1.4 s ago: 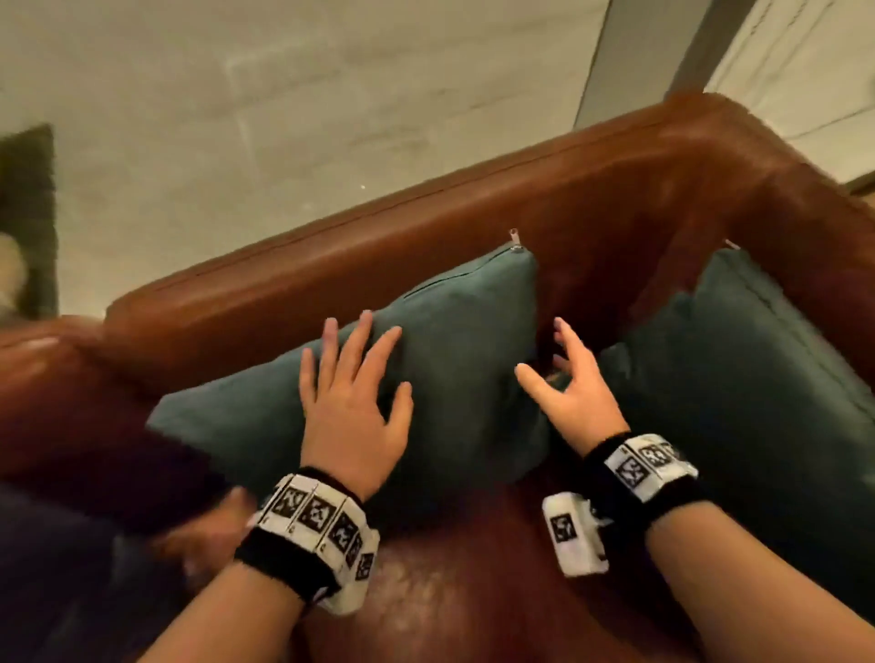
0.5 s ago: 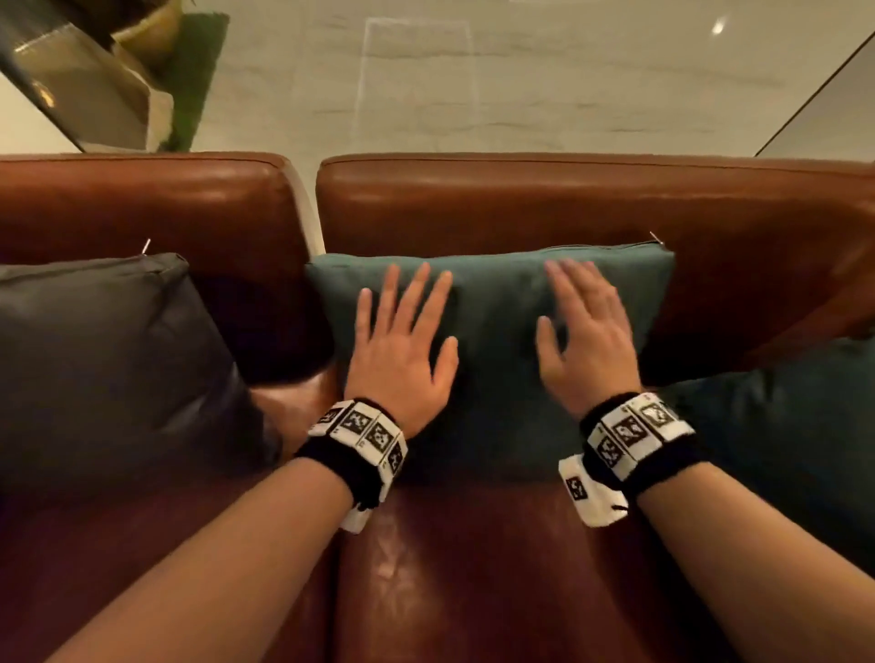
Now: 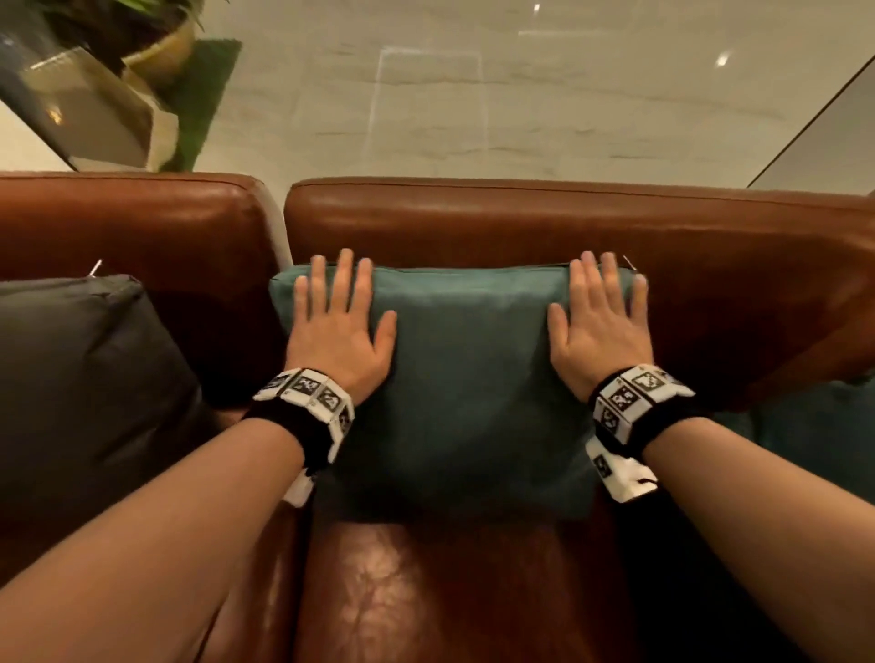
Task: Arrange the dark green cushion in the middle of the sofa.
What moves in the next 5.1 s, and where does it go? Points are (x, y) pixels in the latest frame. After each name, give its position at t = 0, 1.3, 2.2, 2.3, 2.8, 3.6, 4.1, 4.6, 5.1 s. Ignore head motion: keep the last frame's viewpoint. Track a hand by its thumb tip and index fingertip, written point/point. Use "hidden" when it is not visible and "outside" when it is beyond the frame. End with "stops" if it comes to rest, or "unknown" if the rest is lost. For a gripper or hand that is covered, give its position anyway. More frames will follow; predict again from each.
dark green cushion: (462, 385) (451, 389) (451, 395) (448, 391) (453, 388) (457, 391) (458, 391) (457, 398) (469, 402)
left hand: (389, 313)/(370, 263) (302, 276)/(288, 298) (438, 285)/(427, 286) (429, 281)/(421, 285) (441, 392)/(441, 335) (360, 317)/(360, 268) (392, 329)/(401, 284) (387, 330)/(389, 284) (440, 356)/(452, 299)
right hand: (551, 304)/(566, 260) (594, 275)/(603, 285) (456, 281)/(458, 277) (463, 281)/(467, 279) (448, 397)/(451, 345) (577, 318)/(595, 274) (455, 517)/(416, 496) (546, 413)/(592, 383) (525, 402)/(571, 368)

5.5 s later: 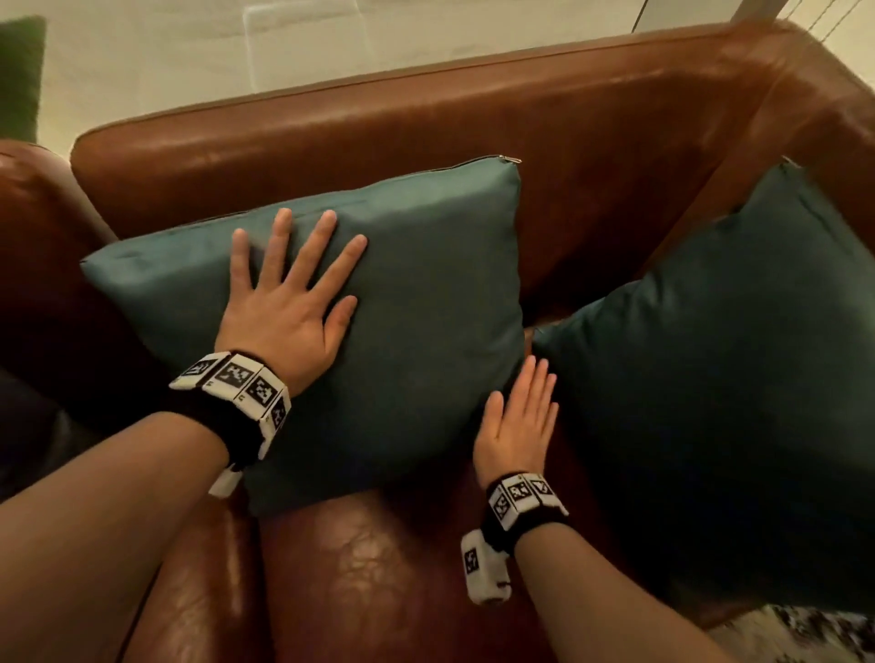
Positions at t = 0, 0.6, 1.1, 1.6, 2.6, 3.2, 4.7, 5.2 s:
dark green cushion: (349, 328) (358, 324) (340, 333) (338, 332) (344, 339) (352, 333) (332, 345) (345, 338)
left hand: (351, 296)/(352, 233) (238, 349)/(176, 310) (183, 345)/(137, 305) (265, 422)/(230, 376) (255, 463)/(224, 447) (241, 472)/(220, 458) (259, 335)/(235, 275) (321, 330)/(302, 264)
right hand: (496, 394)/(530, 357) (420, 225)/(414, 171) (442, 277)/(457, 218) (420, 350)/(421, 296) (292, 298)/(265, 245) (376, 256)/(366, 202) (370, 329)/(350, 273) (413, 339)/(438, 285)

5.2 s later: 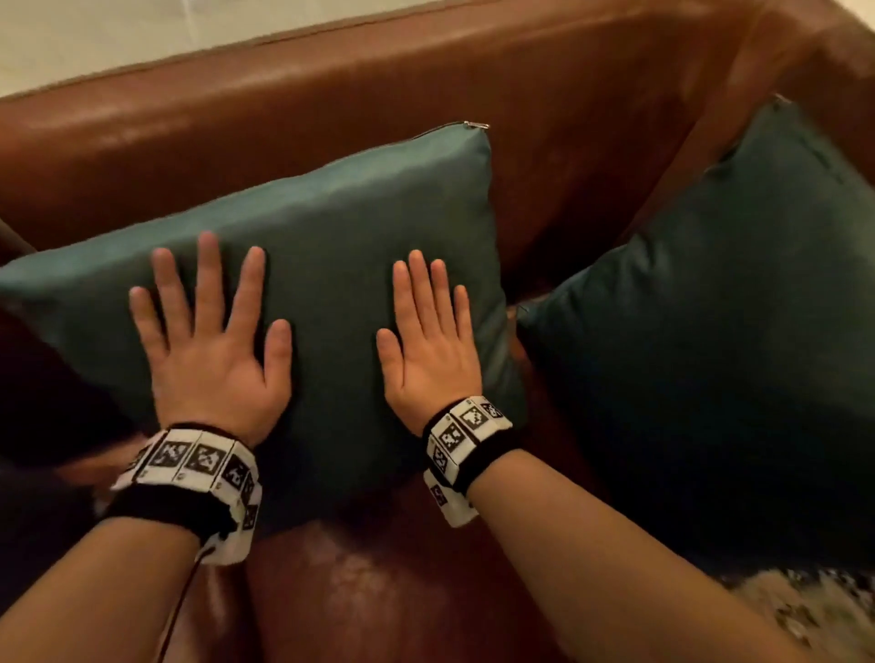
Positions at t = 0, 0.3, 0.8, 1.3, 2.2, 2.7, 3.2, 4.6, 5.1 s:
left hand: (280, 328)/(248, 253) (286, 325)/(254, 256) (305, 261)/(282, 197) (255, 255)/(237, 215) (219, 216)/(213, 211) (24, 340)/(62, 346) outside/(24, 315) (84, 389)/(109, 387) (128, 428)/(138, 420)
right hand: (388, 329)/(410, 266) (505, 386)/(528, 367) (413, 304)/(446, 249) (498, 355)/(512, 336) (497, 310)/(497, 318) (483, 154)/(451, 185) (505, 161)/(504, 178) (470, 274)/(474, 276) (488, 307)/(487, 310)

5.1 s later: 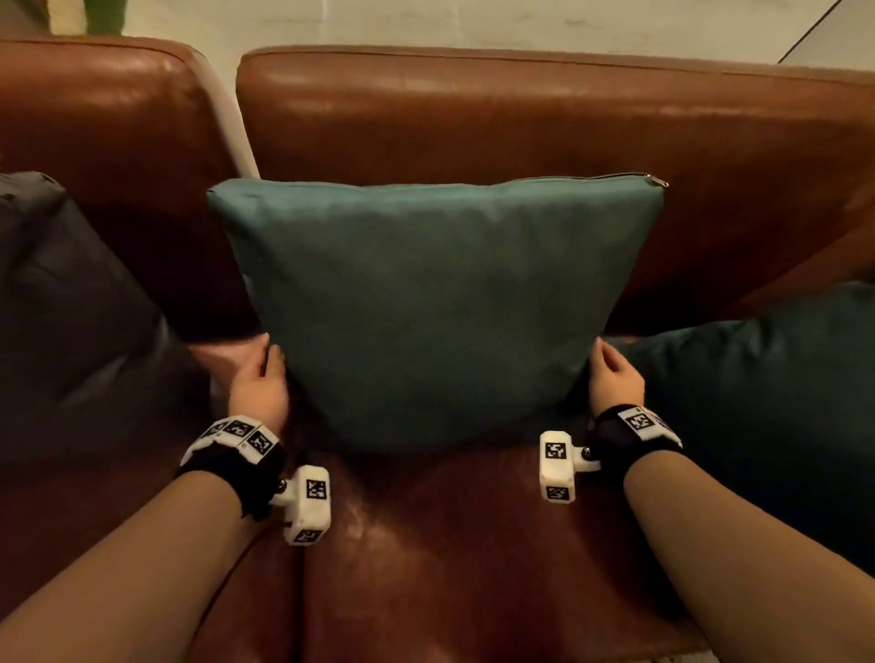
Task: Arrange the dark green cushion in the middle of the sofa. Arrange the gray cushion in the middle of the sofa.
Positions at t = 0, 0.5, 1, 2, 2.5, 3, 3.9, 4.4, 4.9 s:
dark green cushion: (435, 312) (441, 303) (435, 305) (411, 321) stops
gray cushion: (68, 328) (68, 328) (68, 328) (68, 328) outside outside outside outside outside
left hand: (274, 338)/(274, 332) (290, 388)/(294, 380) (290, 418)/(291, 406) outside outside outside outside outside outside
right hand: (597, 337)/(590, 338) (586, 366)/(574, 365) (595, 389)/(587, 382) (121, 310)/(66, 296) (41, 246)/(48, 195) (10, 236)/outside outside outside outside

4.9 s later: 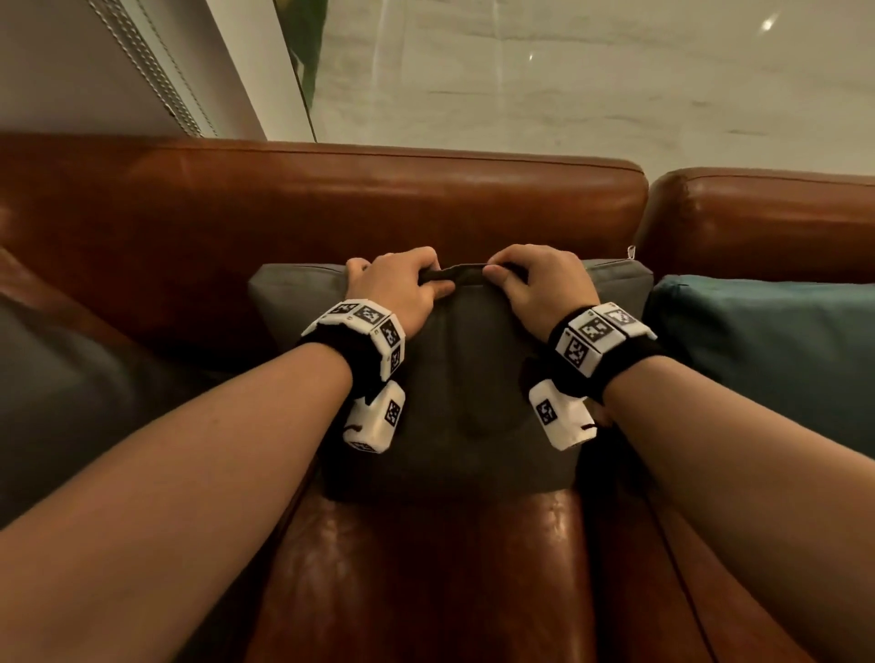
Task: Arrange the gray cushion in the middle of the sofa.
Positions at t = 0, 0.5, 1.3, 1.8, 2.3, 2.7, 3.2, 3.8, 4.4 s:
left hand: (450, 277)/(433, 282) (409, 281)/(393, 278) (306, 274)/(290, 284) (289, 267)/(286, 274) (438, 372)/(436, 312) (431, 362)/(431, 299) (413, 285)/(399, 243) (393, 274)/(370, 283) (381, 330)/(369, 277)
right hand: (485, 263)/(484, 260) (523, 281)/(524, 274) (607, 275)/(612, 273) (617, 263)/(619, 263) (461, 374)/(464, 317) (476, 348)/(483, 289) (509, 291)/(519, 234) (558, 271)/(556, 275) (549, 308)/(545, 273)

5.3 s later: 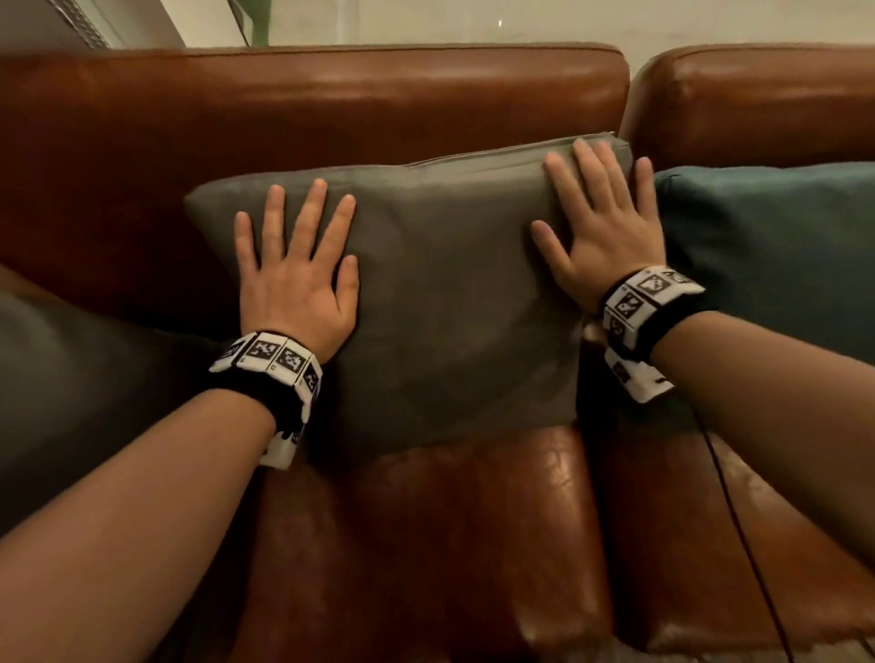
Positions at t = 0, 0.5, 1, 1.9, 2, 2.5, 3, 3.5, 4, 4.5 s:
gray cushion: (431, 298) (432, 297) (445, 290) (437, 286) (435, 287) (422, 290) (412, 294) (414, 297) (433, 292) (439, 302)
left hand: (350, 261)/(343, 201) (342, 264)/(335, 203) (341, 273)/(339, 213) (449, 287)/(442, 228) (379, 273)/(363, 213) (338, 290)/(315, 228) (348, 318)/(310, 265) (298, 422)/(285, 399) (288, 408)/(293, 412) (370, 302)/(361, 235)
right hand: (539, 223)/(554, 158) (482, 436)/(431, 422) (542, 341)/(589, 306) (522, 232)/(523, 177) (538, 224)/(547, 167) (457, 234)/(453, 179) (441, 240)/(436, 186) (441, 236)/(434, 184) (448, 230)/(442, 181) (412, 285)/(401, 230)

